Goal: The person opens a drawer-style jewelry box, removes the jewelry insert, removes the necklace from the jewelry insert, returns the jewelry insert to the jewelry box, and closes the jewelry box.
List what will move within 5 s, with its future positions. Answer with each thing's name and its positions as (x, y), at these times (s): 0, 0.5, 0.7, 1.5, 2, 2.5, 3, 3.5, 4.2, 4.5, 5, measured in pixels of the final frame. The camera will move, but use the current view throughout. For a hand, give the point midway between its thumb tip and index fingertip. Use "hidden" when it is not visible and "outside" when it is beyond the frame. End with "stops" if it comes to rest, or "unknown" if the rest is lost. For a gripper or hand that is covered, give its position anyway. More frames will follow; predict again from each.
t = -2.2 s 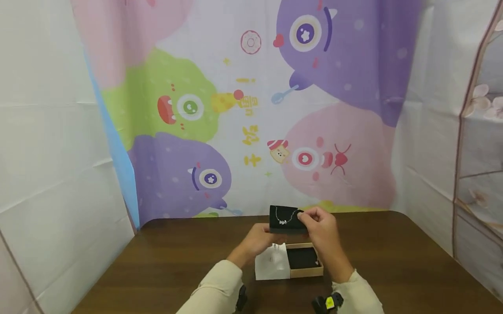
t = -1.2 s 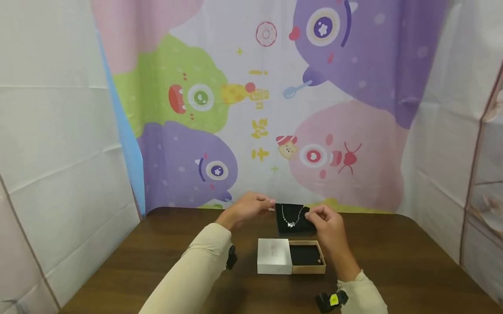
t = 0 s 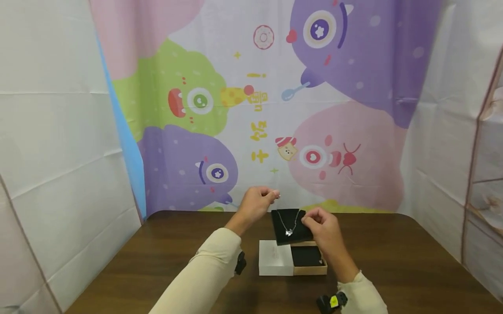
left hand: (275, 194) (277, 192) (278, 191) (280, 191) (280, 191) (282, 190) (285, 189) (286, 189) (291, 191) stops

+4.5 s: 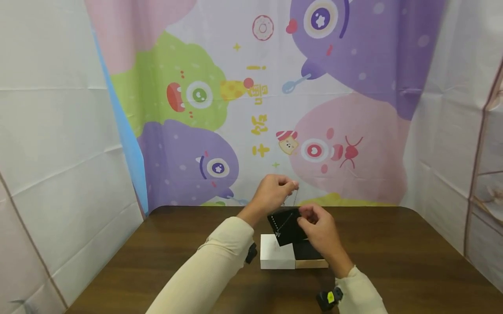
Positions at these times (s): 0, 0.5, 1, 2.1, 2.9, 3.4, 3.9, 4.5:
silver pendant necklace: (284, 217) (284, 215) (283, 215) (282, 213) (287, 212) (285, 210) (283, 210) (280, 206)
left hand: (293, 185) (292, 182) (290, 181) (289, 179) (288, 178) (283, 179) (281, 179) (276, 177)

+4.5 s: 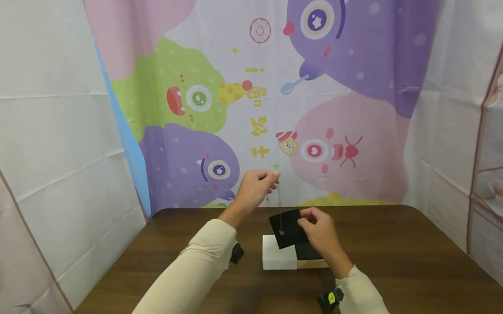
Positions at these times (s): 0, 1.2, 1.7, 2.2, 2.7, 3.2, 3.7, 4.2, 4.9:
silver pendant necklace: (280, 207) (260, 208) (254, 210) (245, 213) (237, 216) (237, 218) (234, 219) (234, 222) (228, 225)
left hand: (276, 178) (257, 181) (249, 185) (241, 187) (233, 189) (233, 193) (232, 195) (230, 197) (226, 202)

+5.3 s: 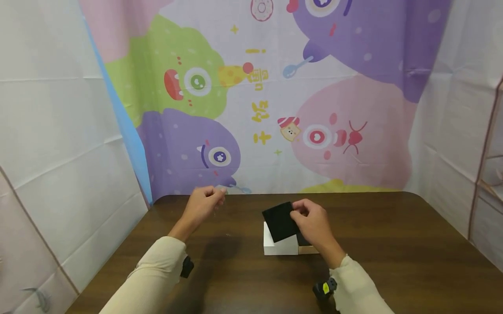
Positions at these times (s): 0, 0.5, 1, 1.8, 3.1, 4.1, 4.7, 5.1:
silver pendant necklace: (226, 215) (226, 220) (228, 222) (229, 225) (229, 229) (231, 233) (233, 236) (232, 238)
left hand: (224, 194) (225, 198) (226, 201) (229, 204) (227, 211) (230, 215) stops

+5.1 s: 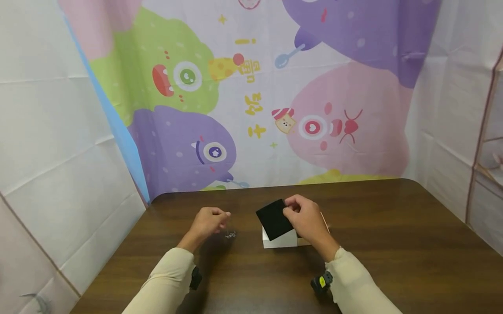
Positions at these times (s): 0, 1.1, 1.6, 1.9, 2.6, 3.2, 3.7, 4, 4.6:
black velvet jewelry insert: (275, 219) (275, 219) (276, 218) (279, 215) (281, 214) stops
left hand: (228, 214) (227, 215) (228, 212) (233, 213) (248, 216) (256, 220) (258, 218) stops
right hand: (281, 204) (281, 204) (282, 203) (285, 201) (287, 199) stops

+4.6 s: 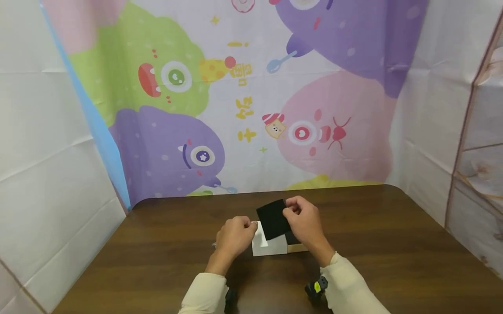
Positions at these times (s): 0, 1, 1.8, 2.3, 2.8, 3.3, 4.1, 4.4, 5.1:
black velvet jewelry insert: (274, 219) (280, 217) (291, 212) (297, 210) (301, 211) (306, 213) (307, 216) (306, 217) (303, 220)
right hand: (281, 204) (288, 202) (298, 197) (303, 196) (306, 195) (310, 196) (310, 198) (309, 200) (306, 203)

